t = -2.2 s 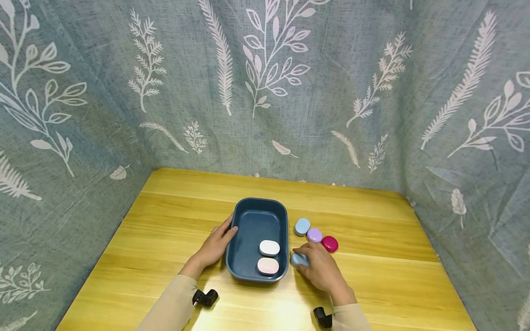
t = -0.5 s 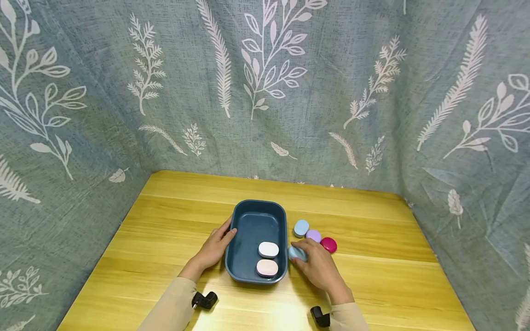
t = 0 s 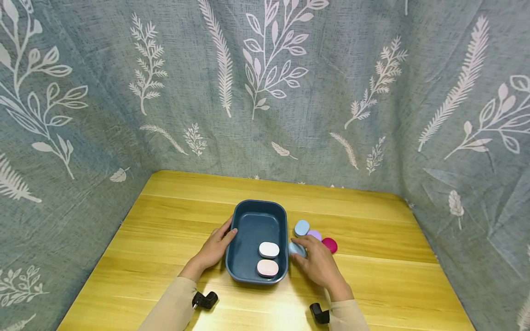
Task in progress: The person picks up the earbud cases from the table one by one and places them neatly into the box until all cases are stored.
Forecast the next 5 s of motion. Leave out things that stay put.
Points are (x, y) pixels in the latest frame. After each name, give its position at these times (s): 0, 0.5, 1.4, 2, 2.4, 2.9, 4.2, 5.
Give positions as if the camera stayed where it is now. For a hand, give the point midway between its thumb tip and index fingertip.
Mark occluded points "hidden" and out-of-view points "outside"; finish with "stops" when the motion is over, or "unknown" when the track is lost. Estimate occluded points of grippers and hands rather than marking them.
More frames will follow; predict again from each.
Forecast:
light blue oval earbud case: (297, 249) (298, 244) (296, 230) (294, 229) (292, 229) (287, 227) (275, 228) (271, 231)
right hand: (297, 244) (298, 239) (296, 226) (295, 225) (293, 224) (287, 222) (275, 225) (272, 227)

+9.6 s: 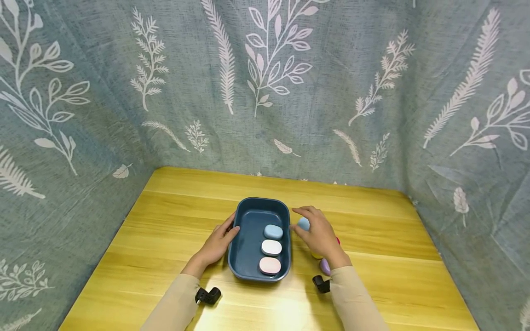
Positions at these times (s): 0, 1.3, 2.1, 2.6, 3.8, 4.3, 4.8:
light blue oval earbud case: (304, 224) (303, 226) (302, 225) (301, 222) (299, 213) (293, 211) (288, 211)
right hand: (297, 216) (305, 222) (302, 221) (301, 219) (298, 209) (294, 207) (289, 206)

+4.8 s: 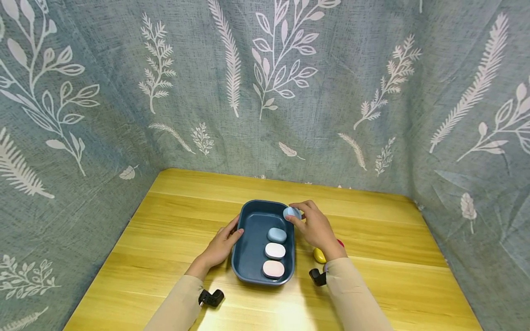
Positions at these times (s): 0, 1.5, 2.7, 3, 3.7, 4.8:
light blue oval earbud case: (292, 214) (281, 216) (276, 219) stops
right hand: (293, 209) (282, 212) (276, 216) stops

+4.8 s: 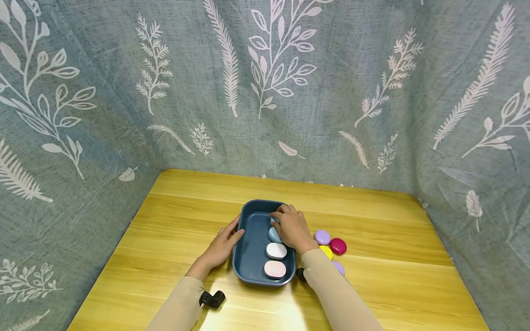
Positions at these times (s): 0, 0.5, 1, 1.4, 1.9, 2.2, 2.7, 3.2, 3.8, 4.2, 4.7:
right hand: (276, 217) (276, 217) (277, 215) (277, 215) (280, 214) (284, 213) (292, 212) (300, 213) (309, 218) (314, 223) (318, 227)

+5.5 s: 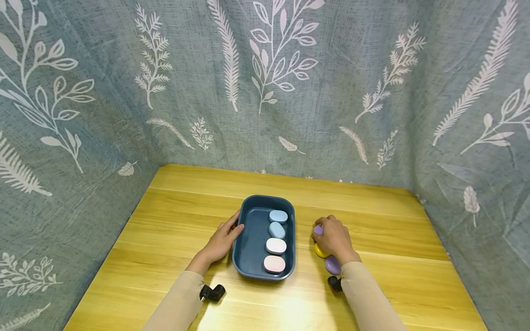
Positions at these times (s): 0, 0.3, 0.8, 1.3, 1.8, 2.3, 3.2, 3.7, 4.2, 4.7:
round lavender earbud case: (320, 230) (319, 230) (318, 227) (315, 225) (310, 226) (305, 229) (289, 238) (280, 244) (273, 248) (263, 254)
right hand: (318, 226) (319, 225) (317, 222) (313, 219) (308, 220) (303, 223) (287, 233) (278, 238) (270, 242) (262, 249)

